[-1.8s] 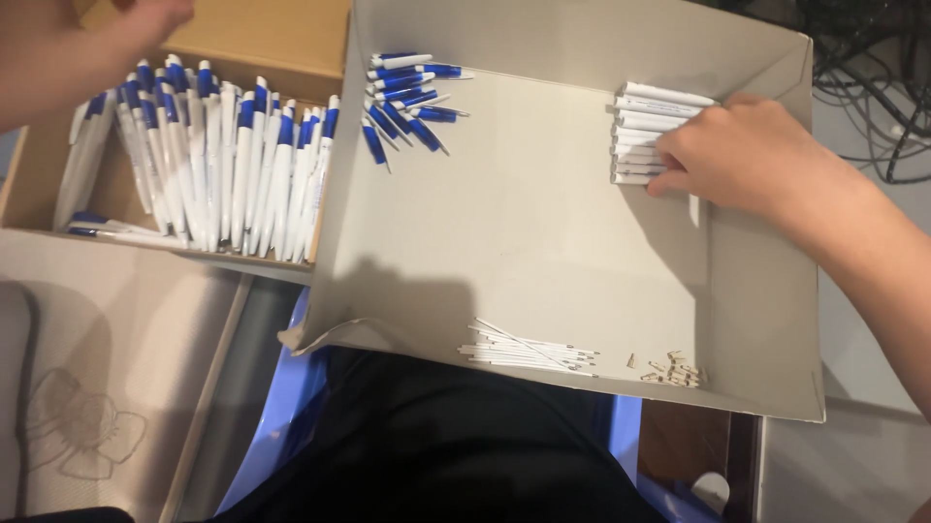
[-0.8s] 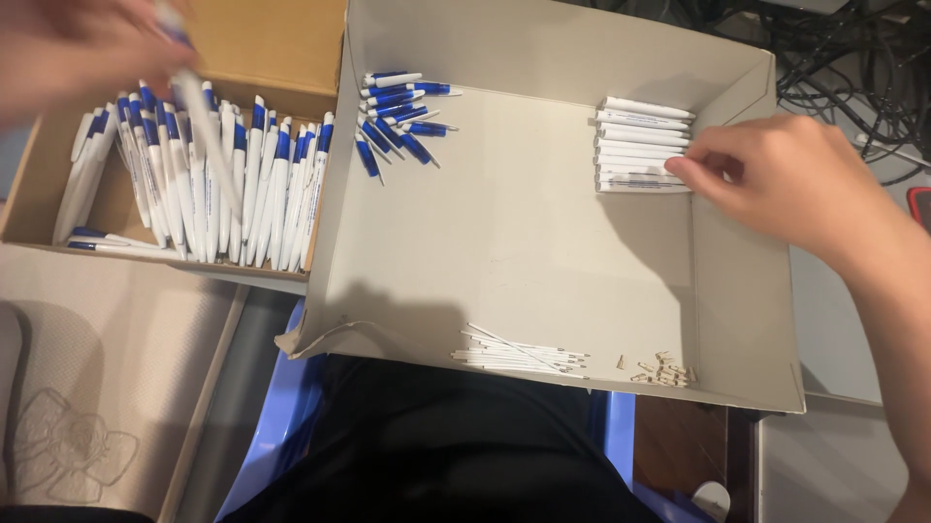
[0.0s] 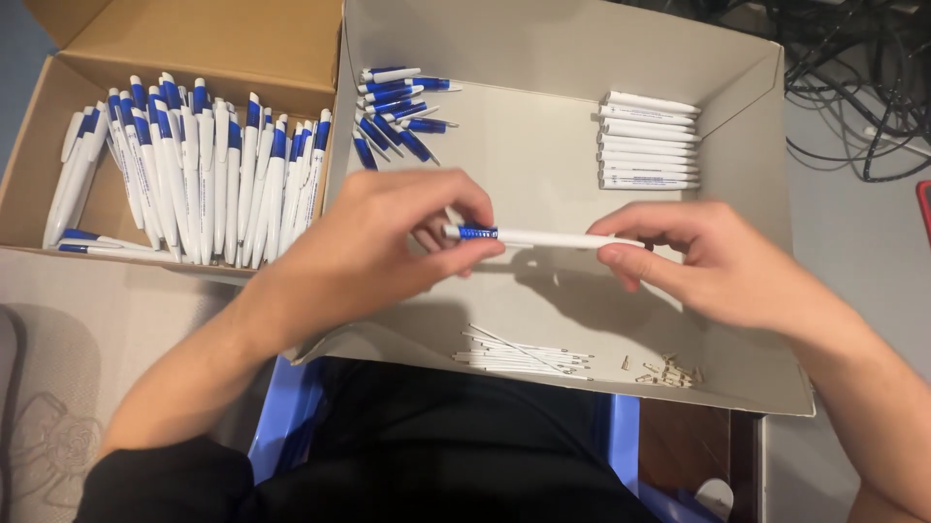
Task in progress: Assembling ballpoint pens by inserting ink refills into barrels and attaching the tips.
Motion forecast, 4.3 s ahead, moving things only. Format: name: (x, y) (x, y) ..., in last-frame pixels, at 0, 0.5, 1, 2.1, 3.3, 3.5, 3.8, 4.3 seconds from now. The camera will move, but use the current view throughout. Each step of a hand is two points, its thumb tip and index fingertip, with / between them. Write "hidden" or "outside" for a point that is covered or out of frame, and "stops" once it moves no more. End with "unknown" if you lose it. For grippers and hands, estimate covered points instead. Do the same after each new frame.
white pen barrel: (567, 240) (567, 255) (569, 255) (569, 259) (566, 266) stops
blue pen cap with white clip: (471, 232) (484, 266) stops
left hand: (493, 260)/(490, 239) (497, 267)/(499, 259) (492, 278)/(498, 270) (483, 279)/(499, 261) (472, 279)/(486, 258) stops
right hand: (603, 256)/(578, 259) (596, 269)/(576, 256) (610, 260)/(599, 277) (615, 261)/(601, 277) (624, 277)/(603, 283) (620, 282)/(603, 292) (623, 280)/(607, 287) (625, 276)/(609, 273)

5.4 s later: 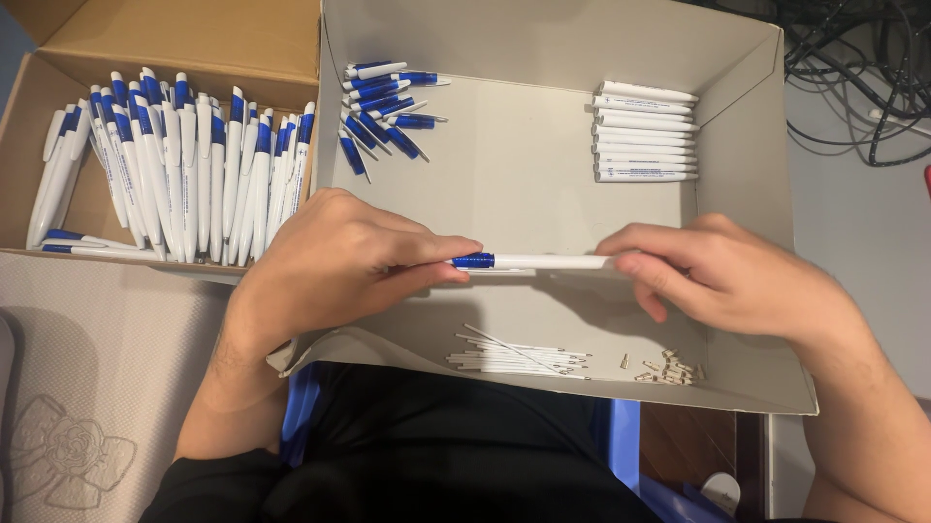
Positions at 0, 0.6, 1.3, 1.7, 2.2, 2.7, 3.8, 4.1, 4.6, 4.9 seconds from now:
white pen barrel: (559, 261) (560, 263) (564, 261) (561, 261) (563, 263) (564, 264) (578, 242) (583, 241) (652, 175) (684, 134)
blue pen cap with white clip: (471, 260) (472, 262) (474, 262) (473, 261) (474, 263) (474, 264) (470, 238) (454, 236) (448, 212) (516, 229)
thin white ink refill: hidden hidden hidden hidden hidden hidden hidden (517, 239) (589, 149) (636, 95)
left hand: (457, 275)/(477, 252) (458, 278)/(477, 252) (458, 277)/(477, 253) (459, 278)/(476, 252) (460, 281)/(477, 253) (460, 281)/(478, 255) (458, 250)/(467, 232) (441, 241)/(461, 225) (441, 232)/(442, 208) (494, 243)/(508, 222)
right hand: (624, 269)/(600, 272) (624, 265)/(605, 275) (616, 276)/(610, 266) (619, 269)/(605, 272) (618, 267)/(598, 270) (618, 271)/(590, 271) (627, 259)/(614, 250) (629, 256)/(618, 254) (692, 213)/(683, 205) (718, 180)/(721, 181)

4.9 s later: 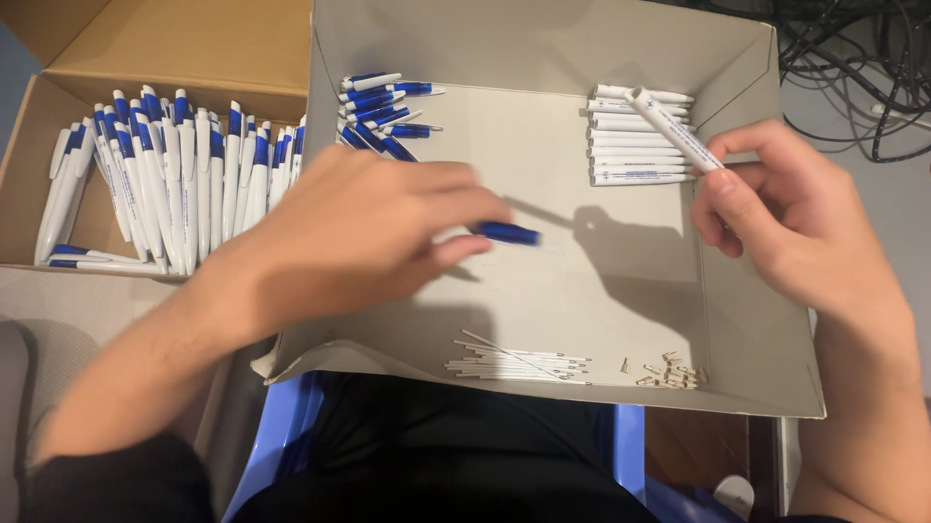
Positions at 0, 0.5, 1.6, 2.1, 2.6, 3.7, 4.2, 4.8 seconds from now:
white pen barrel: (678, 134) (665, 147) (660, 153) (648, 165) (643, 173) (642, 203) (614, 228) (643, 234)
blue pen cap with white clip: (505, 232) hidden (447, 104) (403, 75) (399, 67) (373, 70) stops
thin white ink refill: (628, 96) (610, 106) (606, 119) (593, 132) (587, 143) (552, 201) (547, 230) (526, 237)
left hand: (487, 246)/(501, 226) (639, 302)/(637, 338) (414, 114)/(419, 83) (349, 62)/(354, 78) (344, 57)/(347, 76) (552, 212)/(526, 235) (499, 225)/(479, 241) (414, 224)/(389, 255)
right hand: (713, 179)/(716, 180) (705, 187)/(698, 187) (700, 190)/(693, 192) (695, 196)/(683, 203) (692, 202)/(679, 210) (659, 228)/(644, 210) (598, 244)/(584, 223) (618, 246)/(581, 224)

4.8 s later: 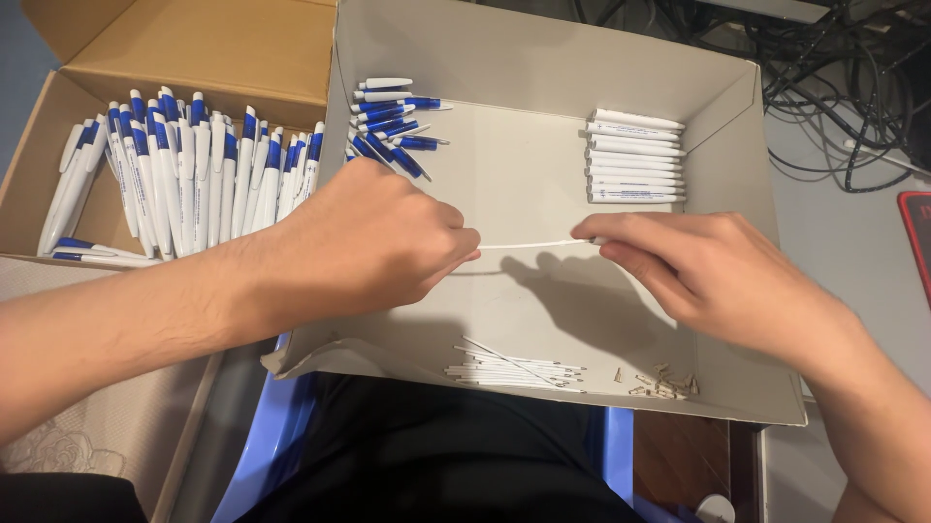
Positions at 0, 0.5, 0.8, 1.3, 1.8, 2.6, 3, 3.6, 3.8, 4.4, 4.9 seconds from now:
white pen barrel: (640, 245) (655, 247) (657, 243) hidden hidden (639, 245) (638, 246) (589, 245) (604, 224) (644, 167) (630, 127)
thin white ink refill: (529, 245) (517, 247) (479, 267) (510, 320) (538, 353) (554, 356) (537, 352) (511, 345) stops
left hand: (422, 229)/(397, 259) (428, 227)/(387, 257) (370, 250)/(368, 269) (418, 274)/(411, 313) (443, 311)/(436, 346) (488, 328)/(492, 344) (491, 354)/(504, 366) (581, 270)/(600, 243) (583, 256)/(600, 250) (408, 228)/(402, 261) (330, 272)/(333, 314)
right hand: (616, 257)/(581, 235) (622, 257)/(614, 261) (630, 252)/(620, 254) (661, 256)/(659, 279) (642, 262)/(636, 280) (617, 256)/(601, 252) (618, 260)/(598, 248) (603, 234)/(595, 242) (607, 216)/(581, 233) (639, 167)/(626, 169) (639, 134)/(624, 127)

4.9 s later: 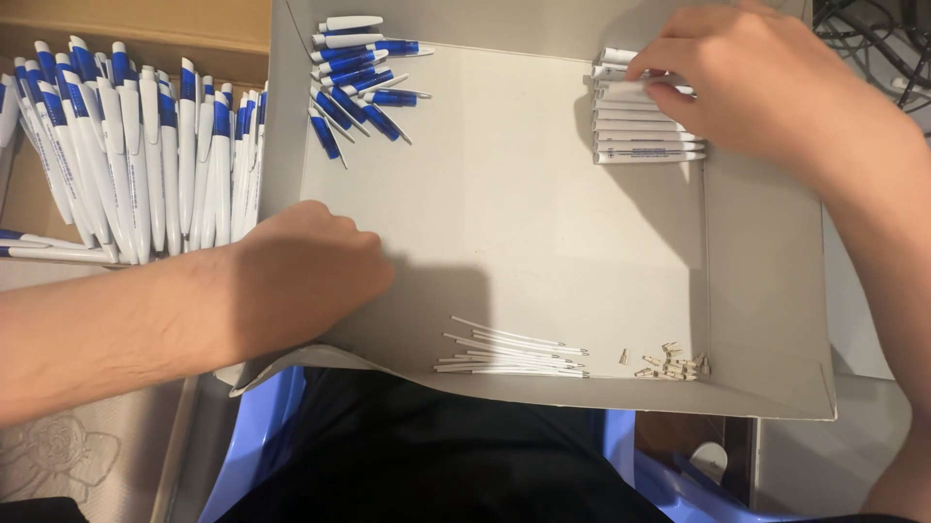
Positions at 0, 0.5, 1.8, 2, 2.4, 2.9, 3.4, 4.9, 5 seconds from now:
white and blue ballpoint pen: (186, 148) (186, 148) (186, 148) (188, 161) (238, 173) (448, 224) (564, 270) (540, 276) (541, 277)
left hand: (307, 258)/(314, 305) (301, 276)/(296, 321) (200, 111)/(191, 83) (204, 111)/(191, 74) unknown
right hand: (660, 84)/(643, 74) (654, 77)/(639, 76) (694, 154)/(682, 145) (704, 180)/(695, 173) (768, 172)/(758, 163) (694, 234)/(697, 115) (639, 257)/(607, 243) (624, 278)/(625, 304) (624, 277)/(632, 305)

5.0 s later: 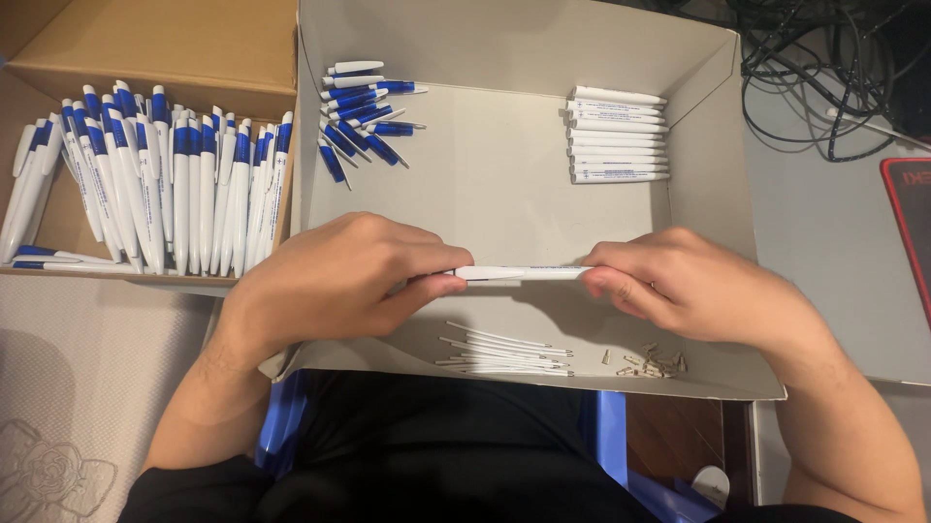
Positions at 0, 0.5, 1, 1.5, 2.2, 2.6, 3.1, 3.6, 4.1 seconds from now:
left hand: (459, 284)/(423, 300) (465, 290)/(465, 273) (444, 282)/(460, 271) (434, 292)/(457, 274) (437, 281)/(428, 297) (437, 280)/(422, 302) (436, 278)/(420, 301) (435, 278)/(423, 296) (440, 294)/(446, 282)
right hand: (595, 278)/(605, 305) (590, 279)/(589, 296) (597, 276)/(599, 298) (598, 282)/(592, 291) (597, 282)/(586, 286) (600, 283)/(595, 281) (605, 269)/(588, 280) (598, 280)/(586, 272) (609, 271)/(599, 287)

